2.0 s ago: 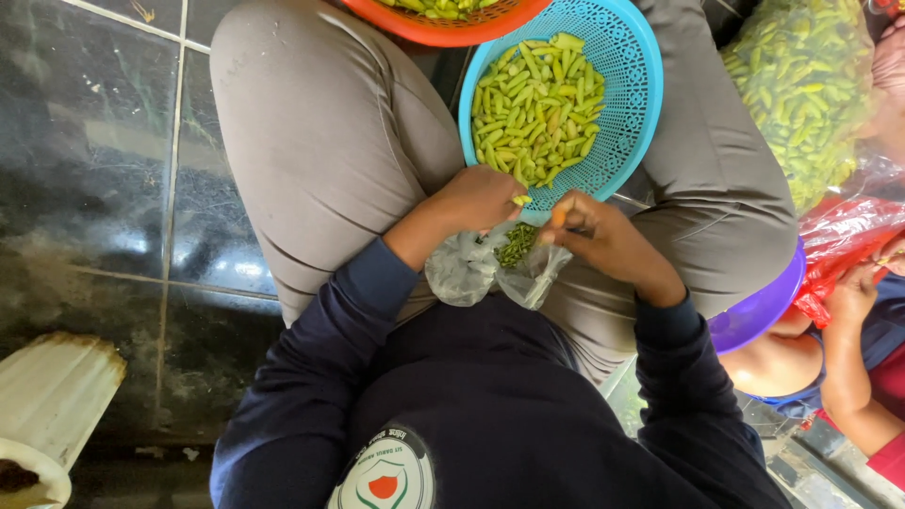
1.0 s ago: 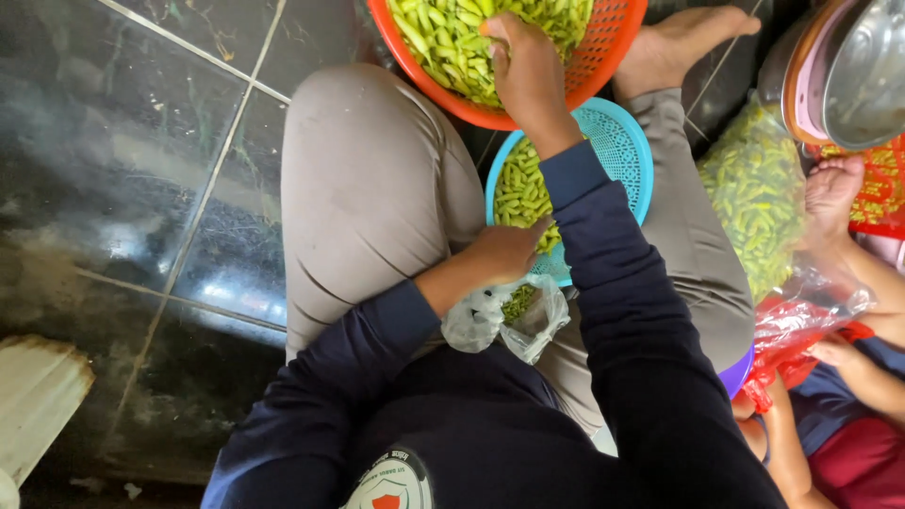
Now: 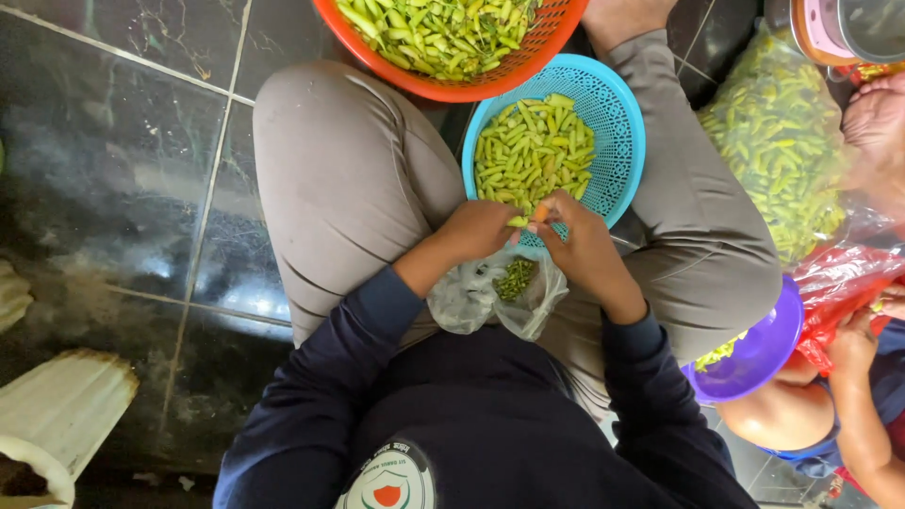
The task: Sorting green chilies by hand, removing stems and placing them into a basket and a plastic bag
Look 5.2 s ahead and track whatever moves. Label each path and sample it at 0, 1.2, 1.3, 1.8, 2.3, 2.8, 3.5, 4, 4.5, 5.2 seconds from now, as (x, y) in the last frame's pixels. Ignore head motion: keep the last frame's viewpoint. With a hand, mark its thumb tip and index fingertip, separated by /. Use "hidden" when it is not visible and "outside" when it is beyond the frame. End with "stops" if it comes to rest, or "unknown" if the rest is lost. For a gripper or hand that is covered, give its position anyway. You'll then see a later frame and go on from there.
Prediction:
light green chili: hidden hidden hidden (483, 42) (518, 224) (517, 222) (516, 225) (512, 224) hidden hidden
left hand: (515, 224)/(522, 210) (513, 240)/(514, 229) (512, 239)/(509, 233) (515, 239)/(519, 227) (510, 224)/(518, 212) (509, 227)/(513, 214) (510, 224)/(514, 226) (508, 224)/(516, 208) (496, 212)/(503, 162) (495, 220)/(510, 202)
right hand: (533, 228)/(539, 217) outside outside (496, 51)/(498, 31) (540, 222)/(543, 209) (526, 225)/(534, 212) (533, 231)/(548, 228) (539, 269)/(543, 254) (494, 98)/(494, 76) (461, 19)/(456, 1)

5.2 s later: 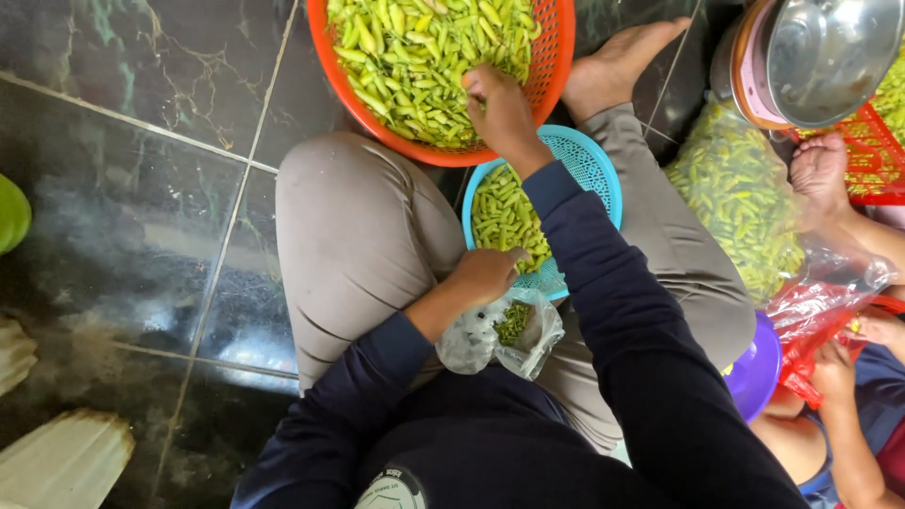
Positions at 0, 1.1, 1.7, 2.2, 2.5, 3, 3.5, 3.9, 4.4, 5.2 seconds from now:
light green chili: hidden (520, 72) (542, 249) (524, 275) (523, 273) (521, 271) (519, 268) (533, 278) (530, 279) (531, 271)
left hand: (511, 272)/(523, 254) (513, 268)/(527, 255) (516, 269)/(525, 250) (518, 273)/(522, 255) (516, 271)/(523, 259) (520, 277)/(523, 275) (518, 268)/(524, 264) (523, 271)/(530, 266) (520, 270)/(528, 267) (528, 269)/(530, 281)
right hand: (472, 100)/(467, 87) (528, 88)/(531, 66) (551, 251)/(558, 238) (551, 281)/(546, 270) (555, 291)/(547, 281) (546, 288)/(550, 280) (570, 330)/(560, 320) (561, 294)/(553, 278) (554, 285)/(557, 284) (575, 347)/(566, 329)

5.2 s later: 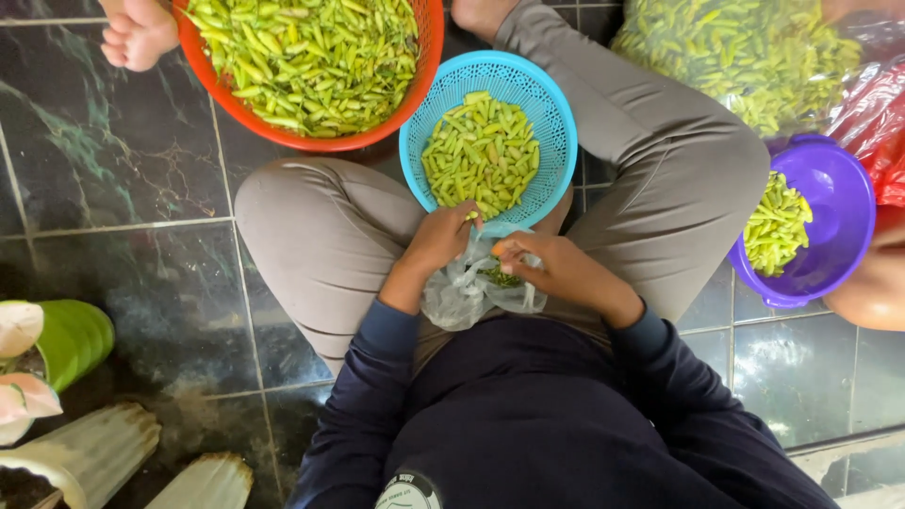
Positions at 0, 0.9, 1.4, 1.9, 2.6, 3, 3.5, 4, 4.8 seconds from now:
left hand: (468, 215)/(477, 225) (461, 207)/(472, 203) (462, 206)/(472, 172) (471, 209)/(474, 166) (487, 216)/(494, 192) (482, 216)/(487, 192) (481, 218)/(489, 216) (482, 212)/(486, 220) (490, 221)/(494, 220)
right hand: (506, 267)/(496, 254) (489, 257)/(478, 239) (485, 258)/(473, 235) (418, 152)/(407, 137) (318, 96)/(301, 88) (325, 102)/(313, 88) (497, 130)/(492, 112) (316, 106)/(291, 93) (341, 130)/(314, 99)

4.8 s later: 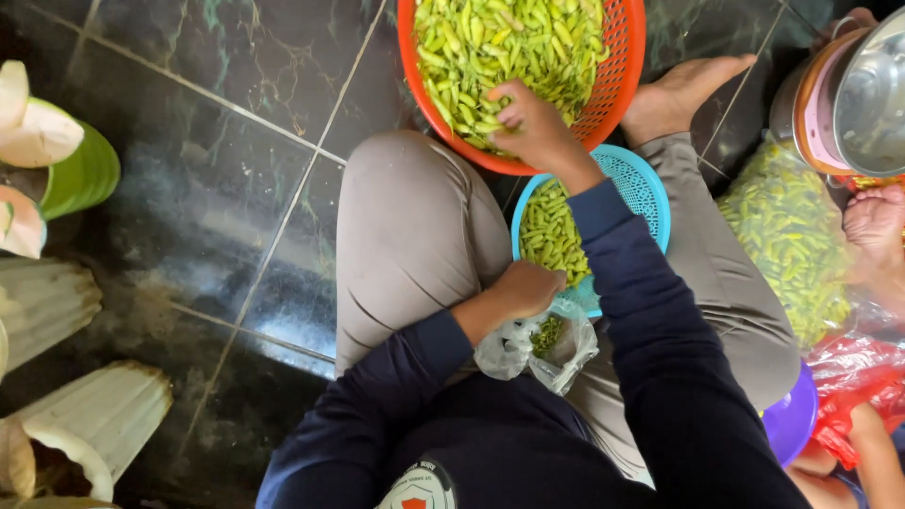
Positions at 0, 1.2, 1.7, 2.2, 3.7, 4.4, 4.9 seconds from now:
long pale green chili: hidden (604, 249) (580, 267) (568, 282) hidden (579, 278) (585, 268)
left hand: (556, 288)/(555, 286) (561, 277)/(567, 274) (559, 278)/(562, 254) (556, 280)/(563, 265) (573, 283)/(584, 240) (574, 288)/(572, 268) (571, 287)/(570, 267)
right hand: (495, 142)/(491, 101) (613, 232)/(616, 219) (606, 266)/(612, 260) (593, 288)/(597, 271) (630, 308)/(634, 277) (595, 282)/(601, 270) (600, 292)/(605, 279)

